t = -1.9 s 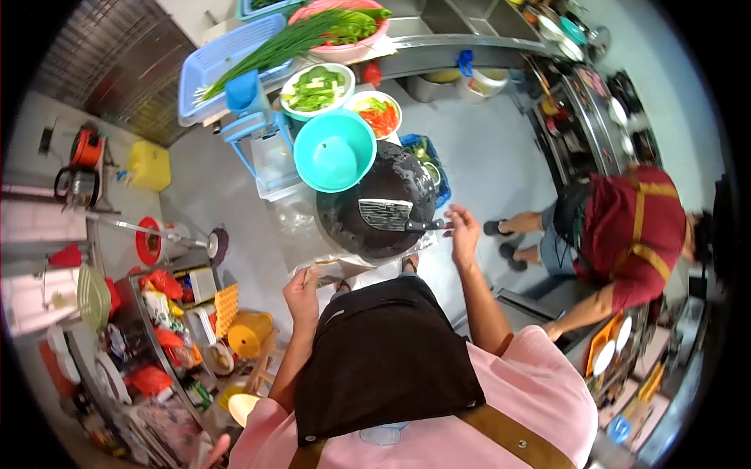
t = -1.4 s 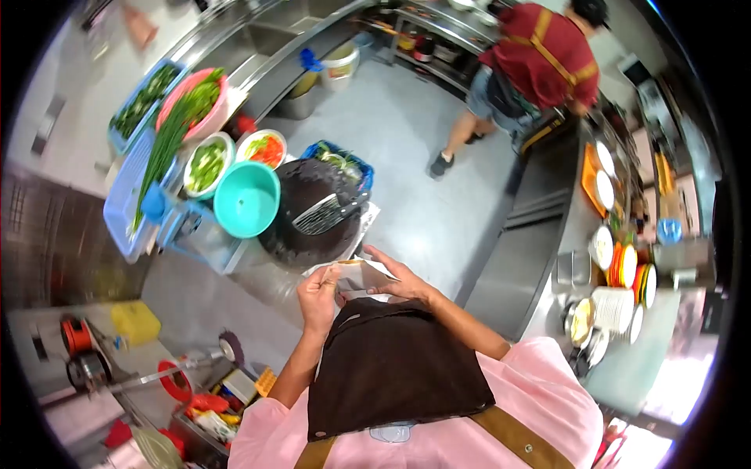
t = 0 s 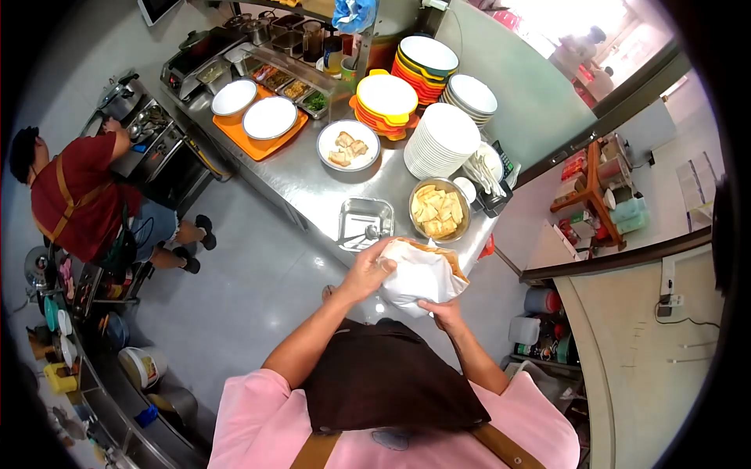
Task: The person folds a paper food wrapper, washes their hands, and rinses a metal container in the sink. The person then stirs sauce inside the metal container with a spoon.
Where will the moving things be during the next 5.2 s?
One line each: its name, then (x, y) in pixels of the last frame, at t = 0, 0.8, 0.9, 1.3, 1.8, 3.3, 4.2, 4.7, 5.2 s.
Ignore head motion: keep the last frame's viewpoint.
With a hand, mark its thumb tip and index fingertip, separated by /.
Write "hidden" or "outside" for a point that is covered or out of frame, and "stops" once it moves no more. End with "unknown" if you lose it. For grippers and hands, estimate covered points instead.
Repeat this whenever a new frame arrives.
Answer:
silver foil sauce pouch: (420, 277) (398, 241) (397, 239) (392, 230) (388, 229) (375, 225) (375, 224) (375, 226) (374, 220)
left hand: (396, 262)/(405, 245) (365, 234)/(393, 230) (365, 233)/(395, 228) (363, 230)/(399, 224) (368, 229)/(404, 230) (350, 251)/(354, 269) (386, 232)/(393, 229) (387, 230)/(391, 232) (389, 226)/(384, 232)
right hand: (417, 302)/(425, 270) (406, 247)/(409, 245) (405, 241)/(407, 239) (396, 224)/(401, 222) (388, 213)/(396, 211) (380, 212)/(390, 208) (379, 212)/(386, 196) stops

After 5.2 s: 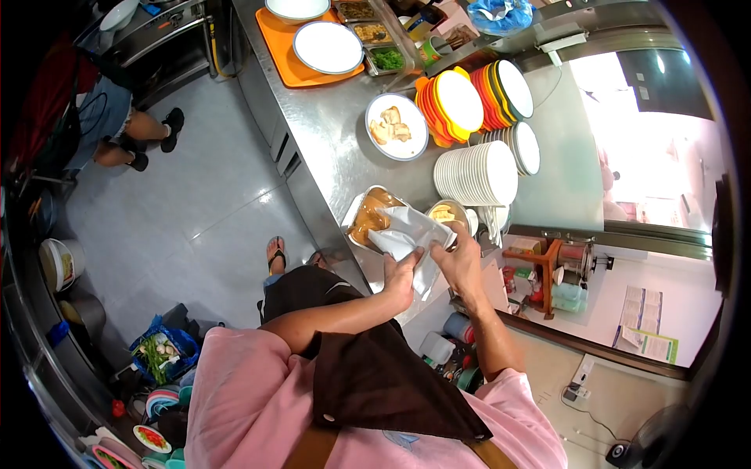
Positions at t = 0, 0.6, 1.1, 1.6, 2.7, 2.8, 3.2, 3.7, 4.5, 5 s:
left hand: (420, 248)/(404, 244) (401, 238)/(409, 233) (403, 233)/(410, 233) (406, 236)/(400, 233) (400, 233)/(412, 233) (399, 233)/(409, 233) (391, 229)/(398, 228) (393, 226)/(407, 225) (399, 223)/(403, 234) (396, 223)/(406, 232)
right hand: (435, 243)/(443, 227) (455, 255)/(445, 236) (451, 269)/(432, 252) (431, 260)/(427, 261) (426, 263)/(428, 259) (427, 267)/(429, 263) (430, 271)/(434, 272) (435, 265)/(438, 263) (431, 265)/(424, 270) (427, 262)/(424, 282)

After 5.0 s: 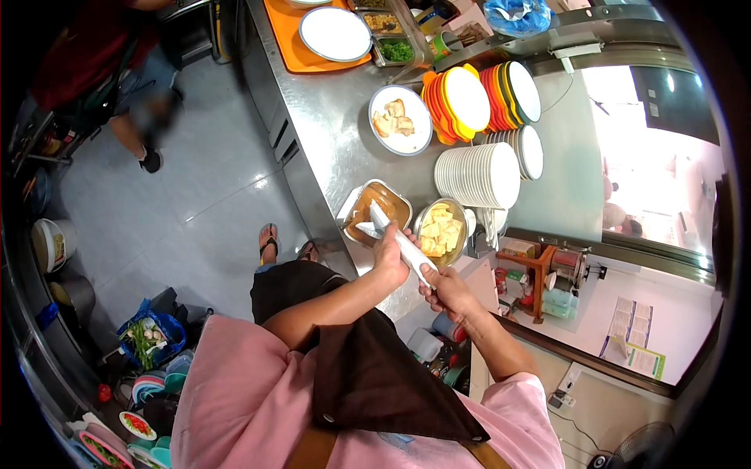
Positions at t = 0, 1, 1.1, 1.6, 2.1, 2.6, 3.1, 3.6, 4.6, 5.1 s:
left hand: (394, 220)/(403, 230) (418, 240)/(436, 247) (418, 240)/(436, 248) (406, 234)/(425, 240) (398, 229)/(417, 233) (391, 224)/(407, 226) (386, 224)/(402, 224) (389, 223)/(398, 226) (420, 242)/(429, 240) (432, 259)/(451, 258)
right hand: (424, 263)/(420, 283) (421, 260)/(415, 259) (422, 261)/(417, 258) (423, 268)/(419, 274) (425, 276)/(428, 291) (429, 280)/(433, 295) (431, 287)/(439, 299) (436, 280)/(442, 293) (442, 274)/(441, 283) (440, 267)/(439, 274)

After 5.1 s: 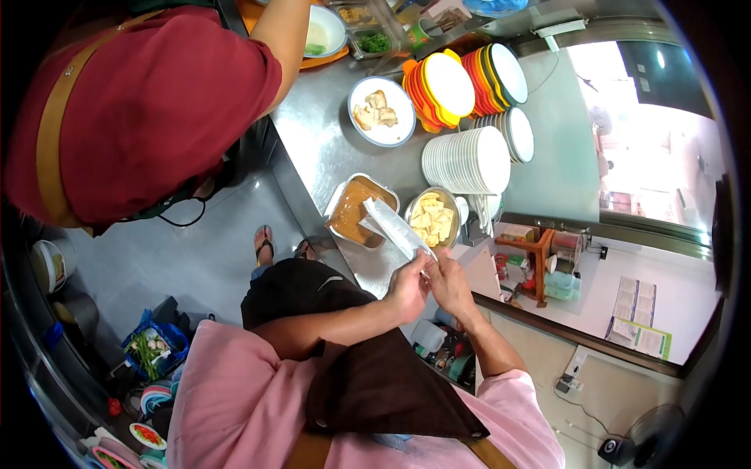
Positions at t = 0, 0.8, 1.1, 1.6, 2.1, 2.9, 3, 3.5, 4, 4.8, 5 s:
silver foil sauce pouch: (397, 231) (398, 241) (398, 242) (400, 245) (394, 238) (394, 234) (394, 234) (399, 238) (401, 243) (404, 247) (403, 249)
left hand: (420, 251)/(440, 249) (398, 236)/(415, 241) (388, 229)/(401, 230) (376, 220)/(392, 221) (426, 248)/(447, 248) (405, 225)/(422, 235) (402, 222)/(419, 232) (391, 215)/(407, 223) (385, 213)/(400, 217) (383, 216)/(393, 210) (381, 219)/(388, 213)
right hand: (428, 259)/(428, 266) (425, 269)/(431, 281) (426, 270)/(431, 284) (430, 273)/(436, 286) (430, 262)/(431, 265) (428, 266)/(433, 276) (428, 267)/(435, 279) (429, 272)/(438, 283) (432, 277)/(441, 289) (435, 281)/(444, 289) (434, 283)/(443, 289)

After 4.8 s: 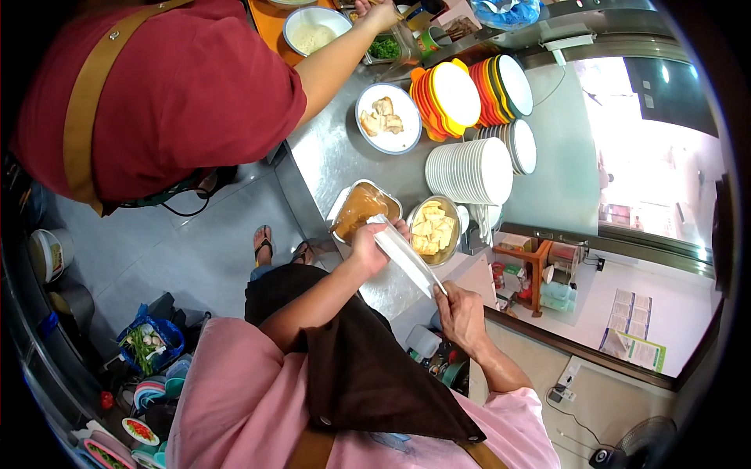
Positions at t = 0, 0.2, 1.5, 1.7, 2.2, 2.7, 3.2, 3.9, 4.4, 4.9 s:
silver foil sauce pouch: (406, 256) (406, 257) (408, 250) (409, 247) (406, 248) (403, 236) (401, 245) (407, 258) (408, 251) (403, 245)
left hand: (387, 224)/(396, 219) (384, 227)/(391, 221) (383, 216)/(399, 217) (403, 231)/(415, 230) (409, 239)/(415, 233) (430, 261)/(446, 261) (409, 252)/(425, 254) (383, 230)/(397, 232) (410, 245)/(425, 248) (421, 258)/(431, 259)
right hand: (436, 291)/(444, 299) (435, 292)/(443, 299) (441, 279)/(445, 290) (446, 279)/(443, 290) (435, 277)/(437, 295) (437, 267)/(436, 270) (428, 280)/(433, 291) (439, 290)/(447, 303) (439, 281)/(444, 294) (433, 283)/(437, 294)

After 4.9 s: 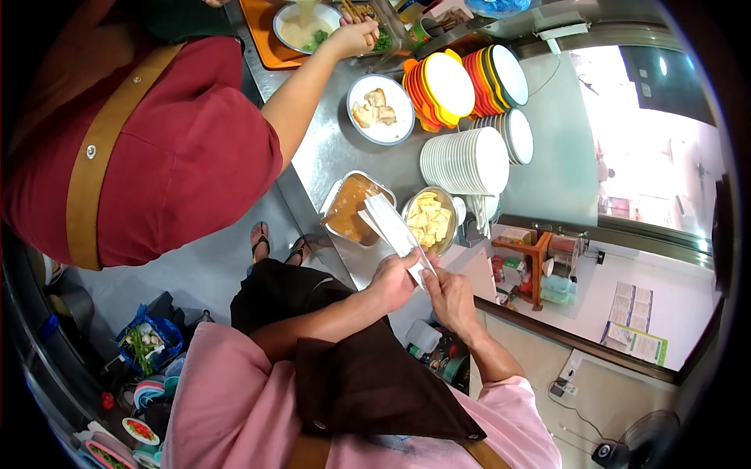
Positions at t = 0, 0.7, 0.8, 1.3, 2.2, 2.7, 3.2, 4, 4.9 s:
silver foil sauce pouch: (395, 234) (396, 254) (396, 254) (397, 259) (398, 253) (397, 259) (394, 248) (395, 262) (397, 262)
left hand: (415, 248)/(425, 249) (381, 221)/(392, 226) (378, 219)/(390, 224) (375, 216)/(387, 221) (386, 221)/(390, 225) (381, 217)/(397, 223) (379, 217)/(391, 220) (372, 218)/(376, 224) (383, 213)/(386, 221)
right hand: (427, 273)/(432, 285) (418, 289)/(428, 304) (419, 291)/(428, 306) (420, 296)/(429, 310) (424, 294)/(434, 297) (408, 279)/(414, 286) (415, 283)/(421, 282) (411, 286)/(421, 289) (418, 286)/(421, 285)

